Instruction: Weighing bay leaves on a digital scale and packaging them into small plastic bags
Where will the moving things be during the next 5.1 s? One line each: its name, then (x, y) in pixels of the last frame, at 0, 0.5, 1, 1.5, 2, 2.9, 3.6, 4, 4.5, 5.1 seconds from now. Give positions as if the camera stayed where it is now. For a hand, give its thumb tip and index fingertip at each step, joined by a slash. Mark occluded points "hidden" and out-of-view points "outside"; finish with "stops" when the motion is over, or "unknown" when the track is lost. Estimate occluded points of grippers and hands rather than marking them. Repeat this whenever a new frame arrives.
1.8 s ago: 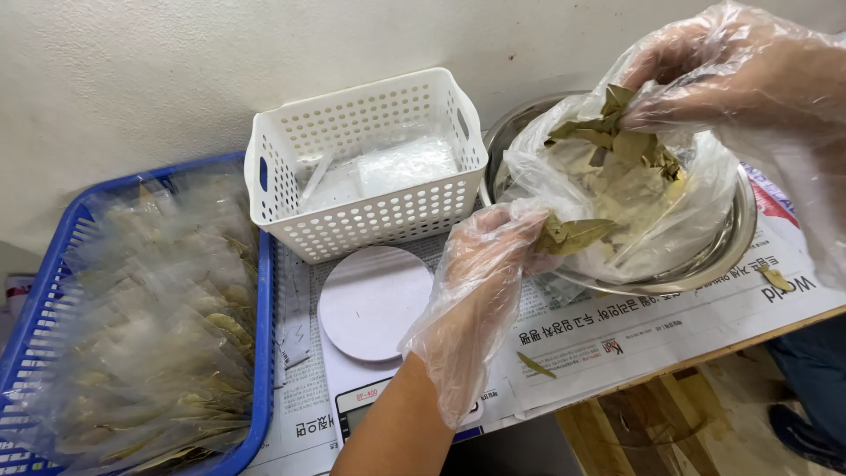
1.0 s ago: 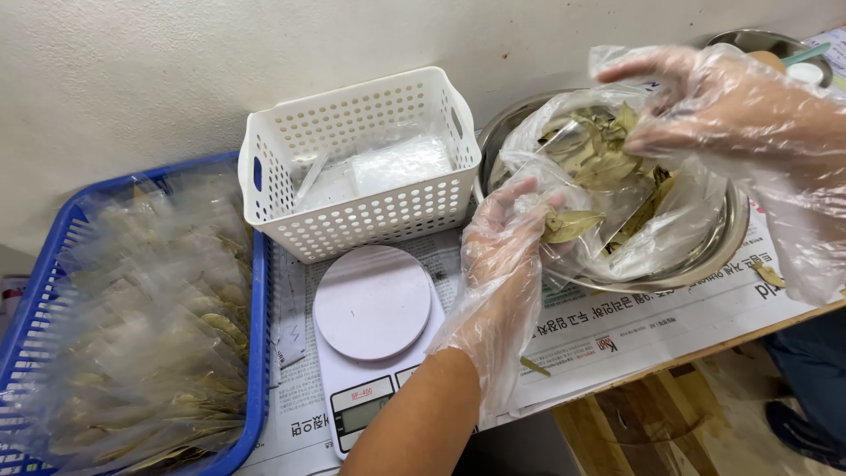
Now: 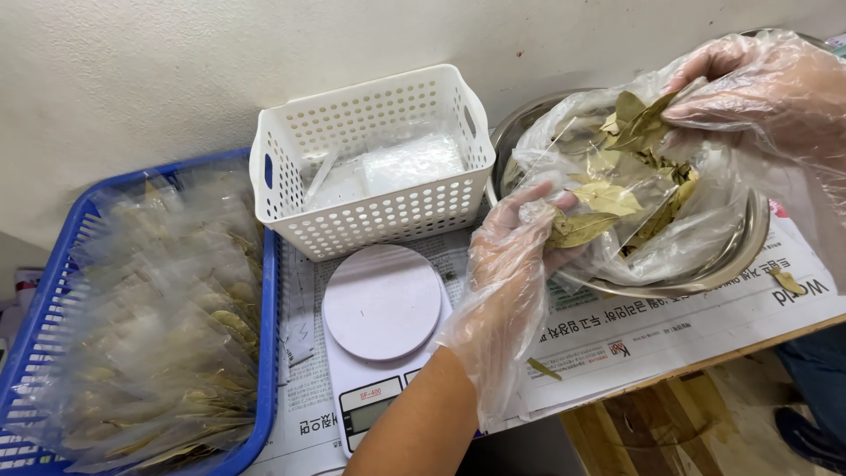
small clear plastic bag: (598, 196) (593, 197) (580, 195) (569, 201) (578, 199) (579, 198) (577, 209) (529, 182) (534, 184) (562, 190)
bunch of dried bay leaves: (605, 198) (590, 206) (575, 205) (568, 206) (580, 204) (584, 202) hidden hidden hidden hidden
bunch of dried bay leaves: (641, 122) (610, 135) (631, 127) (675, 102) (590, 148) (689, 105) (554, 187) (511, 163) (516, 167) (545, 181)
left hand: (557, 205)/(551, 187) (527, 198)/(543, 182) (512, 197)/(533, 185) (488, 199)/(524, 187) (502, 197)/(532, 186) (512, 200)/(530, 183) (502, 212)/(536, 178) (470, 192)/(496, 162) (475, 201)/(491, 174) (511, 225)/(515, 181)
right hand: (698, 94)/(672, 97) (632, 139)/(637, 114) (655, 121)/(653, 114) (714, 56)/(731, 84) (602, 132)/(618, 111) (724, 68)/(724, 47) (604, 178)/(590, 175) (645, 76)/(635, 77) (571, 193)/(583, 168) (733, 69)/(708, 57)

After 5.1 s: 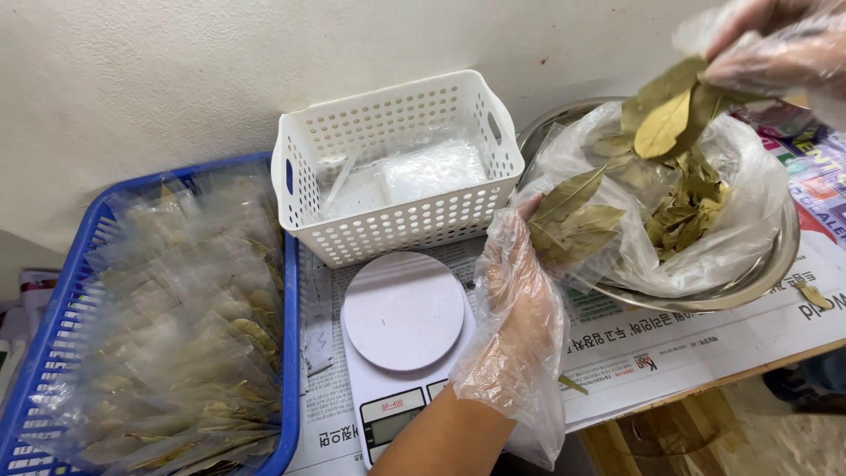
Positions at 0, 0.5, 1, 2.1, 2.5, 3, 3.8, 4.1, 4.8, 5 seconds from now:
small clear plastic bag: (587, 206) (593, 208) (582, 213) (578, 207) (570, 206) (559, 202) (580, 205) (575, 201) (570, 188) (554, 187)
bunch of dried bay leaves: (674, 110) (666, 128) (649, 123) (559, 184) (550, 190) (539, 184) (558, 190) (554, 187) hidden hidden
bunch of dried bay leaves: hidden hidden hidden hidden hidden hidden (634, 103) (605, 134) (569, 168) (550, 161)
left hand: (533, 243)/(535, 195) (524, 229)/(542, 197) (513, 224)/(536, 202) (529, 212)/(552, 182) (540, 222)/(522, 201) (555, 220)/(516, 193) (564, 229)/(531, 210) (562, 226)/(529, 207) (522, 202)/(539, 170) (519, 226)/(505, 184)
right hand: (758, 81)/(733, 68) (697, 92)/(707, 73) (720, 85)/(696, 70) (677, 116)/(605, 141) (620, 163)/(588, 169) (653, 217)/(659, 219) (652, 80)/(664, 63) (611, 106)/(620, 107) (624, 166)/(616, 163) (662, 164)/(619, 164)

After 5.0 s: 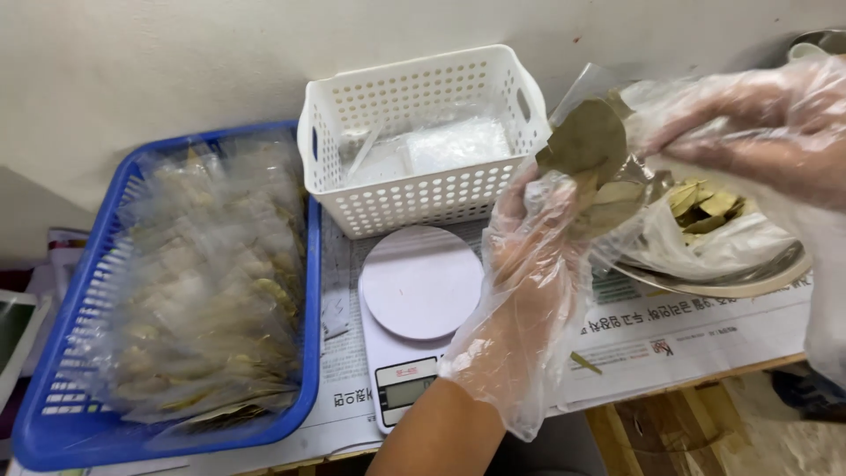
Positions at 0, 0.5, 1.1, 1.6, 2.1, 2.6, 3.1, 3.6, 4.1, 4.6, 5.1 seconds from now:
small clear plastic bag: (595, 161) (445, 212) (421, 285) (421, 285) (426, 285) (412, 297) (379, 363) (182, 131) (100, 101) (75, 129) (157, 189)
left hand: (554, 201)/(541, 160) (374, 292)/(334, 232) (398, 344)/(384, 288) (400, 343)/(379, 284) (424, 349)/(395, 285) (445, 335)/(414, 266) (422, 355)/(416, 328) (84, 240)/(100, 203) (145, 224)/(172, 203) (122, 278)/(140, 233) (135, 241)/(138, 176)
right hand: (706, 144)/(659, 143) (479, 188)/(481, 173) (459, 225)/(459, 193) (461, 206)/(477, 202) (441, 246)/(455, 246) (451, 302)/(452, 279) (431, 335)/(394, 276) (237, 87)/(252, 94) (167, 76)/(154, 73) (147, 106)/(130, 118) (159, 171)/(167, 185)

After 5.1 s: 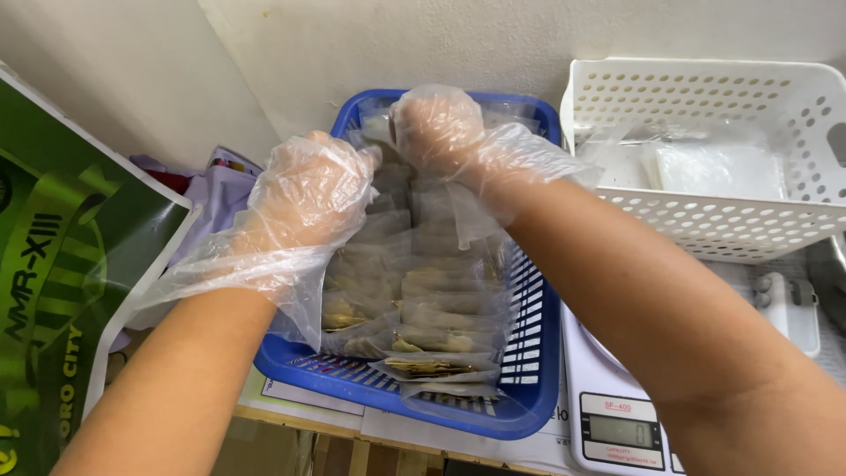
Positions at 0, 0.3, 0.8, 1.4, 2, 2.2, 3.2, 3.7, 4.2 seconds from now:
small clear plastic bag: (386, 139) (403, 133) hidden hidden hidden hidden hidden hidden hidden
small clear plastic bag: hidden hidden hidden hidden hidden hidden (816, 58) outside (831, 237)
left hand: (361, 184)/(381, 122) (357, 156)/(376, 101) (438, 131)/(454, 67) (688, 123)/(669, 136) (717, 132)/(684, 138) (719, 146)/(691, 153) (724, 101)/(731, 111) outside outside/(743, 167)
right hand: (385, 120)/(386, 136) (436, 73)/(413, 78) outside outside outside outside outside outside outside

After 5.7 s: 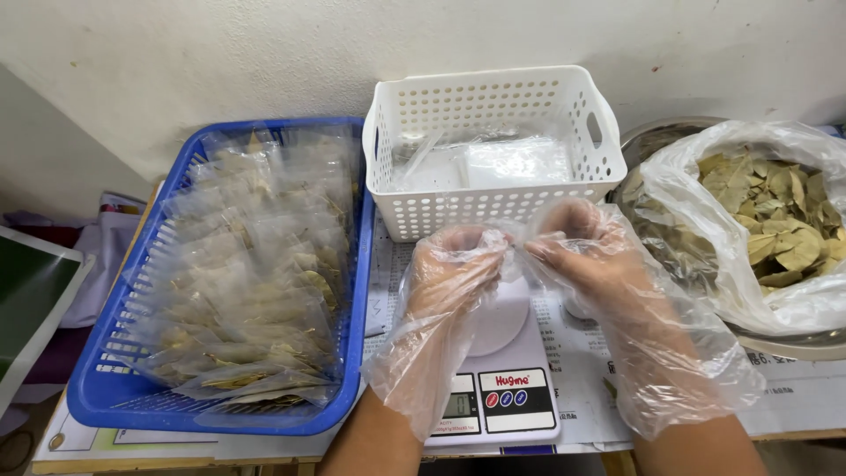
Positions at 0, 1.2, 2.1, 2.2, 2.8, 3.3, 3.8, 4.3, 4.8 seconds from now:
small clear plastic bag: (516, 251) (566, 286) (637, 281) (639, 284) (625, 276) (617, 276) (592, 268) (602, 253) (607, 223)
dried bay leaf: hidden hidden (786, 147) (756, 166) (698, 178) (666, 197) (608, 236) (590, 258) (604, 235)
left hand: (500, 260)/(498, 235) (555, 280)/(545, 287) (618, 267)/(607, 266) (619, 275)/(606, 270) (604, 268)/(591, 266) (597, 271)/(581, 269) (560, 267)/(581, 253) (576, 262)/(588, 244) (543, 254)/(529, 251)
right hand: (554, 210)/(521, 219) (792, 159)/(730, 170) (831, 127)/outside (798, 158)/outside (736, 167)/(797, 151) (696, 190)/(744, 175) (640, 223)/(635, 229) (698, 205)/(641, 215) (682, 249)/(689, 236)

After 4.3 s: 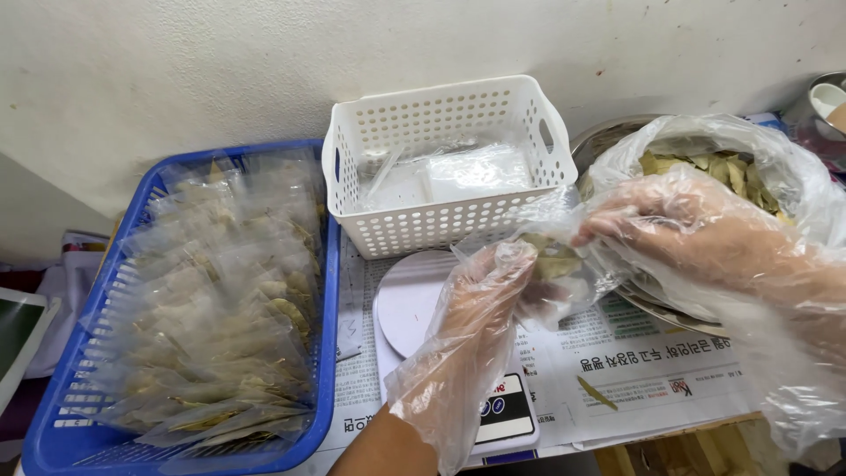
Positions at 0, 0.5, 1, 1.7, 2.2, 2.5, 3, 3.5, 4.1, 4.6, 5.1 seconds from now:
small clear plastic bag: (562, 251) (562, 222) (564, 260) (574, 257) (608, 227) (627, 204) (644, 195) (638, 192) (634, 187) (652, 194) (665, 197)
dried bay leaf: (551, 257) (561, 234) (550, 270) (557, 265) (587, 246) (594, 230) (614, 222) (600, 221) (594, 215) (626, 219) (630, 231)
bunch of dried bay leaves: hidden hidden hidden hidden hidden (710, 184) (743, 92) (728, 111) (724, 127) (738, 135) (684, 189)
left hand: (537, 262)/(549, 243) (508, 256)/(494, 255) (522, 255)/(525, 244) (530, 240)/(551, 239) (562, 222)/(567, 212) (569, 205)/(573, 194) (586, 191)/(583, 187) (565, 194)/(581, 192) (558, 192)/(574, 194) (588, 190)/(601, 192) (592, 191)/(608, 179)
right hand: (646, 198)/(596, 211) (628, 242)/(636, 229) (611, 239)/(579, 247) (688, 249)/(685, 246) (659, 241)/(689, 235) (711, 179)/(705, 173) (758, 95)/(794, 69) (776, 122)/(735, 107) (782, 114)/(778, 112) (731, 152)/(735, 109) (742, 158)/(725, 158)

